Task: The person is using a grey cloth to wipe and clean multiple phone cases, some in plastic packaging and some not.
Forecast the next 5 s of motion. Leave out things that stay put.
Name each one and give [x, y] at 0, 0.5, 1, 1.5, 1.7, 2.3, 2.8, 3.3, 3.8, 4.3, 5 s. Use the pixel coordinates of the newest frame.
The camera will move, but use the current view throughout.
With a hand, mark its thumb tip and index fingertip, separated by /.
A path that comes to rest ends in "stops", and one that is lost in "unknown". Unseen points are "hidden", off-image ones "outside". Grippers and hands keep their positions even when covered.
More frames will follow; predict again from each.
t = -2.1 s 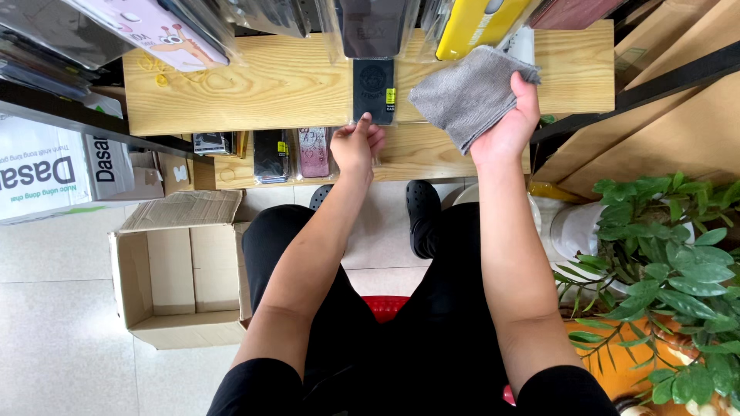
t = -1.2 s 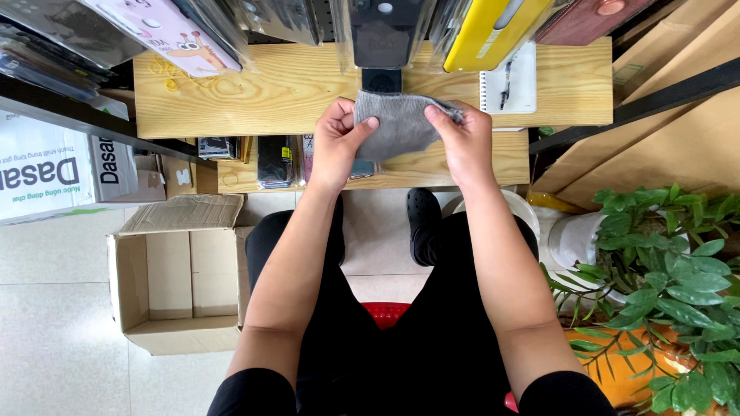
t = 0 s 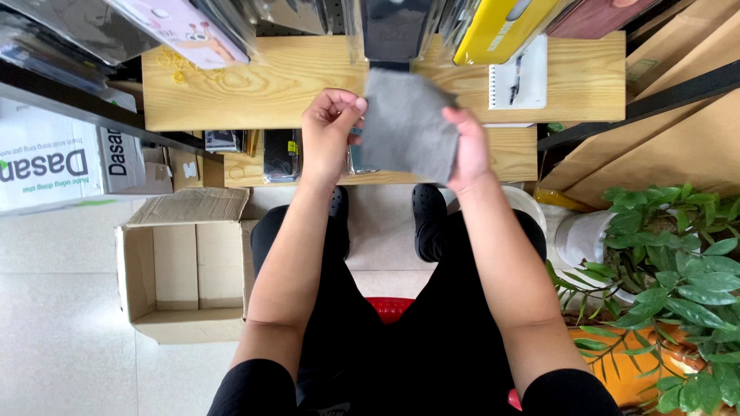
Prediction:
grey cloth: [409, 125] [437, 105] [444, 94] [459, 98] [460, 108] [437, 126] [453, 122] [372, 157] [408, 101] [459, 116] [377, 107]
teal phone case in clear plastic packaging: [360, 157] [360, 157] [369, 127] hidden [459, 260] [385, 94] [340, 120] [363, 84] [379, 140] [442, 106] [324, 124]
left hand: [364, 102]/[356, 103] [369, 155]/[368, 173] [358, 167]/[366, 179] [394, 208]/[388, 200] [343, 233]/[335, 189] [297, 133]/[351, 74] [336, 140]/[335, 74] [327, 113]/[358, 80] [385, 135]/[386, 93] [380, 137]/[384, 97] [348, 120]/[363, 84]
right hand: [437, 108]/[423, 91] [470, 98]/[460, 76] [476, 83]/[469, 64] [474, 90]/[472, 77] [466, 94]/[469, 89] [433, 113]/[439, 104] [461, 138]/[475, 115] [348, 194]/[343, 147] [401, 124]/[401, 74] [460, 126]/[458, 82] [358, 134]/[356, 86]

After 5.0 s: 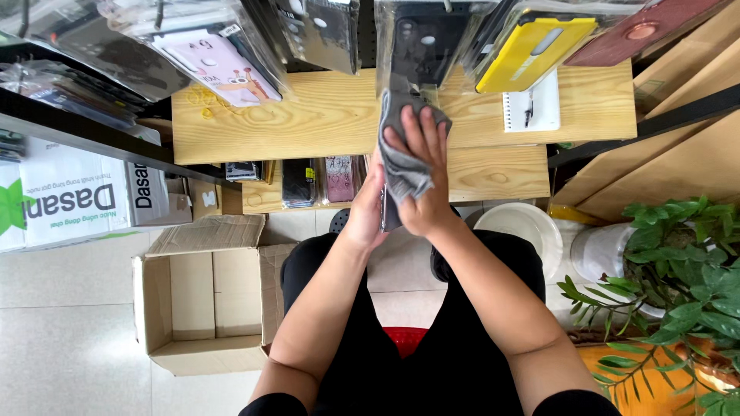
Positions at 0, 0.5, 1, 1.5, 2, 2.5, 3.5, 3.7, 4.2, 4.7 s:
grey cloth: [407, 148] [452, 156] [458, 151] [418, 189] [419, 168] [467, 144] [462, 143] [460, 150] [475, 149] [436, 183]
teal phone case in clear plastic packaging: [390, 185] [389, 157] [413, 171] [389, 155] [407, 184] [418, 176] [434, 197] [410, 181] [401, 149] [378, 141]
left hand: [379, 161]/[389, 125] [364, 151]/[356, 110] [390, 163]/[395, 123] [358, 154]/[362, 119] [377, 162]/[418, 137] [399, 178]/[397, 126] [443, 202]/[438, 148] [409, 184]/[407, 135] [420, 159]/[410, 145] [396, 155]/[388, 139]
right hand: [389, 173]/[387, 130] [464, 169]/[473, 145] [451, 161]/[446, 122] [417, 234]/[406, 179] [412, 194]/[402, 149] [488, 154]/[491, 132] [464, 156]/[461, 110] [486, 140]/[481, 129] [506, 151]/[465, 121] [437, 183]/[442, 159]

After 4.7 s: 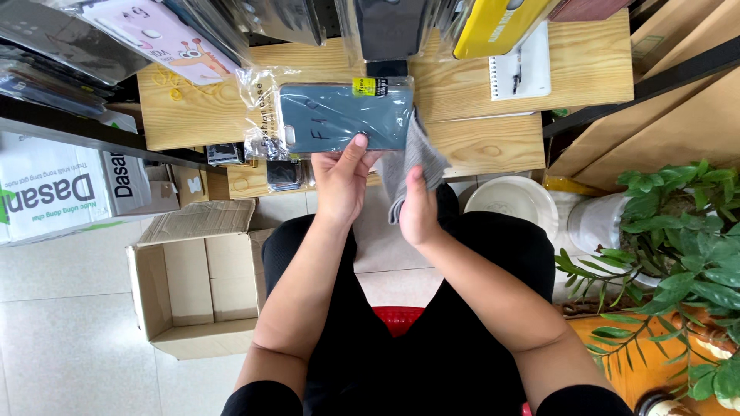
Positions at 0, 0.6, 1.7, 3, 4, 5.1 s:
grey cloth: [414, 159] [416, 157] [384, 158] [441, 125] [392, 166] [387, 150]
teal phone case in clear plastic packaging: [345, 117] [351, 118] [371, 119] [387, 173] [376, 212] [380, 207]
left hand: [365, 131]/[356, 114] [368, 137]/[361, 122] [349, 129]/[392, 115] [390, 158]/[403, 123] [395, 175]/[414, 163] [384, 183]/[391, 157]
right hand: [414, 160]/[421, 133] [418, 157]/[424, 132] [369, 180]/[368, 135] [442, 134]/[430, 110] [377, 178]/[364, 150] [392, 181]/[364, 152]

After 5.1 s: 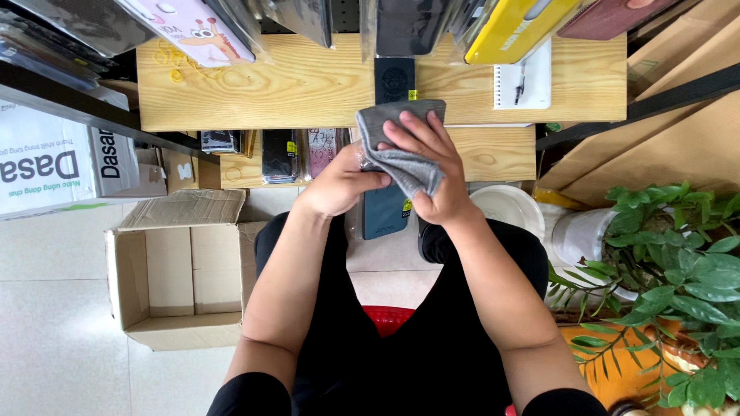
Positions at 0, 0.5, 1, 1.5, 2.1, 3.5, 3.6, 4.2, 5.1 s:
grey cloth: [400, 148] [393, 169] [419, 141] [443, 126] [401, 147] [411, 139] [430, 125] [426, 136] [437, 127]
teal phone case in clear plastic packaging: [384, 205] [384, 223] [390, 198] [389, 190] [392, 212] [392, 202] [398, 196] [356, 138] [381, 166]
left hand: [390, 181]/[399, 156] [398, 184]/[409, 156] [387, 175]/[394, 130] [397, 178]/[404, 109] [397, 180]/[407, 127] [397, 186]/[416, 144] [398, 186]/[416, 129] [320, 113]/[323, 87] [374, 135]/[380, 114]
right hand: [403, 178]/[376, 148] [373, 198]/[353, 160] [422, 161]/[404, 126] [470, 132]/[454, 116] [394, 162]/[380, 126] [411, 141]/[393, 119] [426, 130]/[416, 111] [419, 141]/[409, 124] [457, 128]/[448, 120]

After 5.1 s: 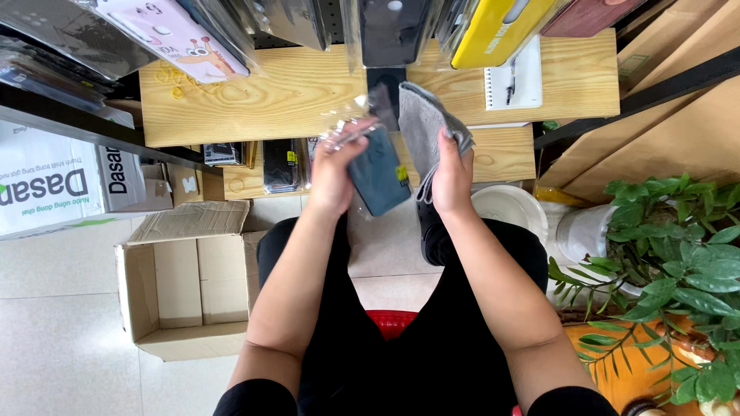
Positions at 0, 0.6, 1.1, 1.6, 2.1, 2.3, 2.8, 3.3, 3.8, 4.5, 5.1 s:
grey cloth: [428, 129] [402, 177] [378, 177] [372, 177] [435, 140] [428, 149] [381, 179] [373, 174] [425, 126] [382, 188] [429, 150]
teal phone case in clear plastic packaging: [375, 170] [358, 145] [328, 141] [371, 134] [383, 149] [372, 142] [337, 130] [372, 123] [400, 174] [323, 121] [395, 148]
left hand: [366, 141]/[370, 120] [339, 132]/[336, 86] [292, 114]/[319, 96] [363, 141]/[380, 125] [374, 150]/[345, 99] [366, 140]/[332, 98] [313, 115]/[306, 93] [344, 133]/[376, 117] [407, 171]/[419, 135] [294, 123]/[319, 102] [373, 149]/[376, 110]
right hand: [447, 129]/[439, 122] [377, 163]/[375, 154] [362, 211]/[355, 172] [364, 192]/[352, 161] [439, 129]/[431, 127] [418, 131]/[415, 131] [368, 234]/[357, 171] [354, 197]/[347, 160] [423, 137]/[426, 93] [373, 193]/[372, 152] [420, 155]/[428, 108]

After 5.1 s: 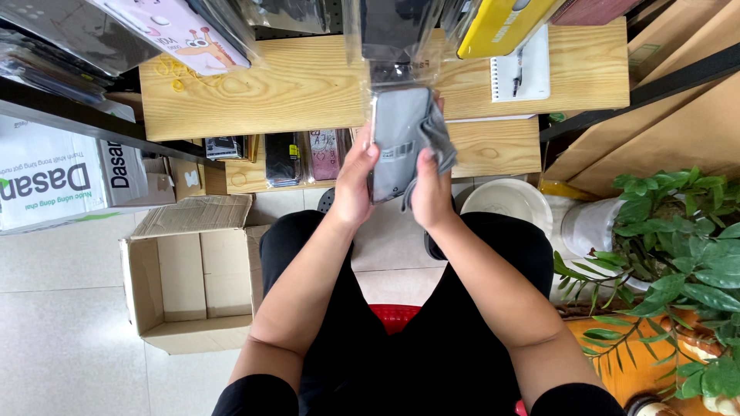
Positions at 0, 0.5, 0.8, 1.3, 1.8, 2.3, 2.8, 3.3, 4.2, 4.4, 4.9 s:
grey cloth: [434, 144] [429, 150] [455, 137] [406, 163] [390, 163] [431, 127] [420, 131] [357, 199] [401, 156] [394, 161] [399, 164]
teal phone case in clear plastic packaging: [399, 142] [381, 132] [410, 152] [366, 126] [397, 117] [407, 181] [391, 179] [357, 128] [383, 206] hidden hidden
left hand: [377, 143]/[380, 103] [361, 132]/[360, 94] [399, 149]/[399, 113] [336, 123]/[342, 92] [334, 135]/[376, 104] [377, 148]/[417, 124] [389, 142]/[402, 110] [318, 117]/[335, 92] [409, 163]/[415, 148] [401, 169]/[415, 160] [397, 170]/[415, 159]
right hand: [425, 150]/[433, 101] [421, 130]/[416, 109] [446, 127]/[448, 109] [382, 196]/[378, 153] [372, 185]/[362, 144] [422, 143]/[422, 98] [413, 146]/[413, 104] [348, 230]/[333, 190] [390, 177]/[380, 135] [380, 179]/[372, 140] [375, 183]/[370, 147]

